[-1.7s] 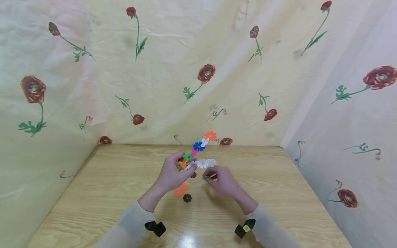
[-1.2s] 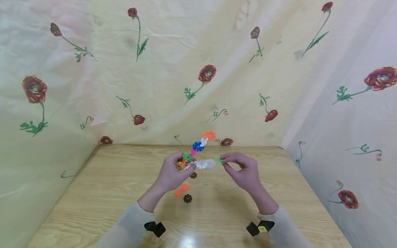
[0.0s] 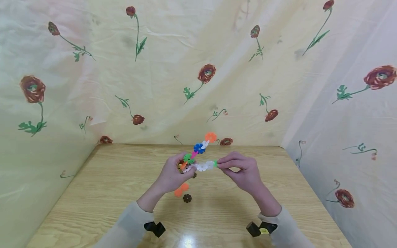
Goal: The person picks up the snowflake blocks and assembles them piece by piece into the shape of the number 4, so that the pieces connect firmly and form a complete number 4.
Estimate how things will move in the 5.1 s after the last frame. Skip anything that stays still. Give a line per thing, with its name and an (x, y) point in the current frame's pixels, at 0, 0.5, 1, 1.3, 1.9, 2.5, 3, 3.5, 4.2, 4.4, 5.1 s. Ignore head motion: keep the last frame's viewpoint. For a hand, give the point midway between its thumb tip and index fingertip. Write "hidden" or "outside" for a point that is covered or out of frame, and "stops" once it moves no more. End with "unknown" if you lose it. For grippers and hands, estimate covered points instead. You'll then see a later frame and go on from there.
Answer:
multicolored snowflake block assembly: (194, 154) (193, 153) (194, 156) (194, 158) (194, 158) (194, 157) (195, 159) (195, 159) (195, 157) (195, 161) (185, 154)
left hand: (202, 168) (202, 166) (208, 169) (207, 170) (206, 170) (209, 171) (209, 173) (210, 173) (209, 171) (206, 169) (196, 160)
right hand: (226, 168) (225, 169) (223, 168) (223, 169) (221, 171) (223, 170) (222, 172) (224, 174) (224, 170) (222, 169) (208, 178)

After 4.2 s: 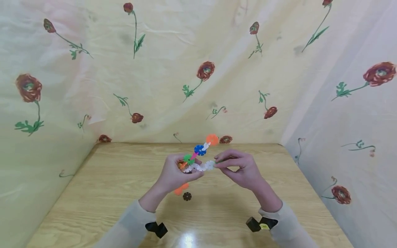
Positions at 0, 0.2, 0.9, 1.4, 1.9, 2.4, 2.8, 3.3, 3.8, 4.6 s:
multicolored snowflake block assembly: (195, 156) (194, 160) (185, 152) (183, 149) (183, 149) (182, 149) (184, 150) (186, 153) stops
brown snowflake block: (187, 196) (187, 196) (187, 196) (190, 199) (199, 200) (213, 165) (218, 159) stops
left hand: (208, 169) (205, 167) (195, 159) (191, 156) (189, 156) (187, 157) (188, 158) (195, 163) stops
right hand: (224, 168) (222, 167) (208, 177) (196, 202) (203, 201) (219, 165) (226, 159) stops

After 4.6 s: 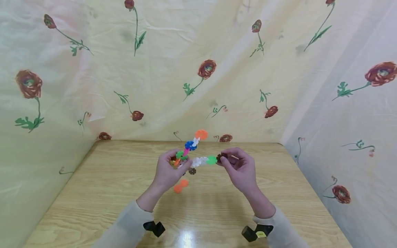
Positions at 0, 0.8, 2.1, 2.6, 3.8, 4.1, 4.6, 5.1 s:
multicolored snowflake block assembly: (186, 152) (190, 154) (189, 152) (187, 162) (182, 165) stops
green snowflake block: (212, 161) (213, 162) (215, 160) (216, 155) (196, 143) (196, 144) (194, 139) (195, 139)
brown snowflake block: (221, 158) (221, 158) (222, 157) (221, 148) (196, 135) (196, 135) (194, 131) (195, 131)
brown snowflake block: (193, 171) (193, 171) (193, 171) hidden hidden hidden (201, 182) (203, 183)
left hand: (198, 162) (202, 164) (203, 162) (208, 167) (199, 162) stops
right hand: (227, 157) (228, 160) (229, 158) (227, 148) (206, 175) (199, 183) (207, 187) (208, 186)

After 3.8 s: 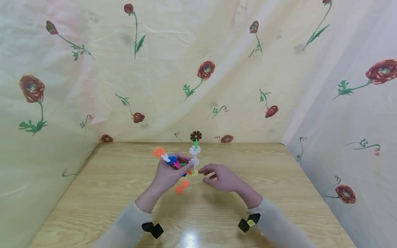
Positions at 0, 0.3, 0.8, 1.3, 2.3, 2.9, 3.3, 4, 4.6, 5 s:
brown snowflake block: hidden hidden (202, 182) (204, 183) (208, 149) (204, 155) (203, 160) (200, 154) stops
left hand: (200, 162) (200, 162) (201, 161) (202, 161) (201, 158) (200, 156) (200, 158) (196, 153) stops
right hand: (207, 175) (200, 184) (208, 187) (210, 186) (216, 151) (211, 158) (212, 163) (209, 157) (196, 180) (196, 192)

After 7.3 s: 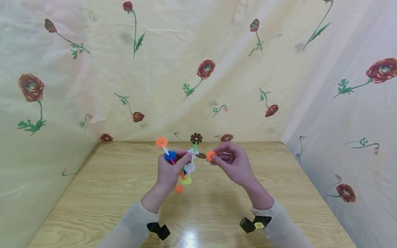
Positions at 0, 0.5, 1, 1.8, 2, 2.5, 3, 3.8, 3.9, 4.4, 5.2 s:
multicolored snowflake block assembly: (179, 163) (181, 163) (181, 164) (183, 158) (184, 153) (187, 145) (189, 142) (194, 141) (194, 141) (187, 147) (182, 144)
green snowflake block: (195, 146) (196, 147) (197, 148) (207, 149) (211, 147) (216, 143) (217, 146) (216, 155) (215, 155) (211, 157) (205, 154)
brown snowflake block: (196, 138) (197, 139) (198, 140) (212, 141) (217, 140) (224, 139) (226, 143) (225, 155) (225, 155) (220, 157) (213, 152)
brown snowflake block: (202, 156) (202, 157) (202, 158) (208, 159) (210, 156) (212, 153) (210, 156) hidden hidden hidden hidden
orange snowflake block: (212, 156) (211, 157) (211, 159) (214, 163) (214, 161) (213, 159) (208, 162) (205, 164) (205, 164) (203, 165) (199, 166)
left hand: (197, 154) (198, 155) (199, 157) (200, 154) (199, 152) (200, 153) (201, 154) (210, 155) (210, 155) (212, 159) (205, 158)
right hand: (219, 155) (219, 157) (220, 160) (221, 162) (222, 160) (222, 159) (218, 160) (210, 163) (210, 163) (208, 164) (202, 175)

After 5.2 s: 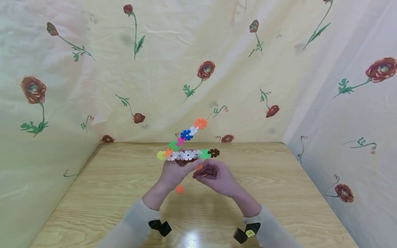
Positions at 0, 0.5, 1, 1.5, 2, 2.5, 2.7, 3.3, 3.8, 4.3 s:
green snowflake block: (205, 154) (207, 155) (207, 156) (208, 157) (208, 158) (208, 158) (208, 158) (208, 160) (207, 161) (207, 163)
brown snowflake block: (214, 153) (216, 154) (216, 155) (217, 156) (217, 157) (218, 158) (217, 158) (217, 159) (216, 161) (215, 163)
orange snowflake block: (180, 190) (180, 190) (183, 195) (186, 197) (187, 197) (189, 197) (191, 197) (203, 193) (212, 168) (218, 154)
right hand: (203, 176) (189, 191) (184, 201) (190, 200) (192, 199) (194, 199) (195, 200) (206, 196) (218, 167) (223, 155)

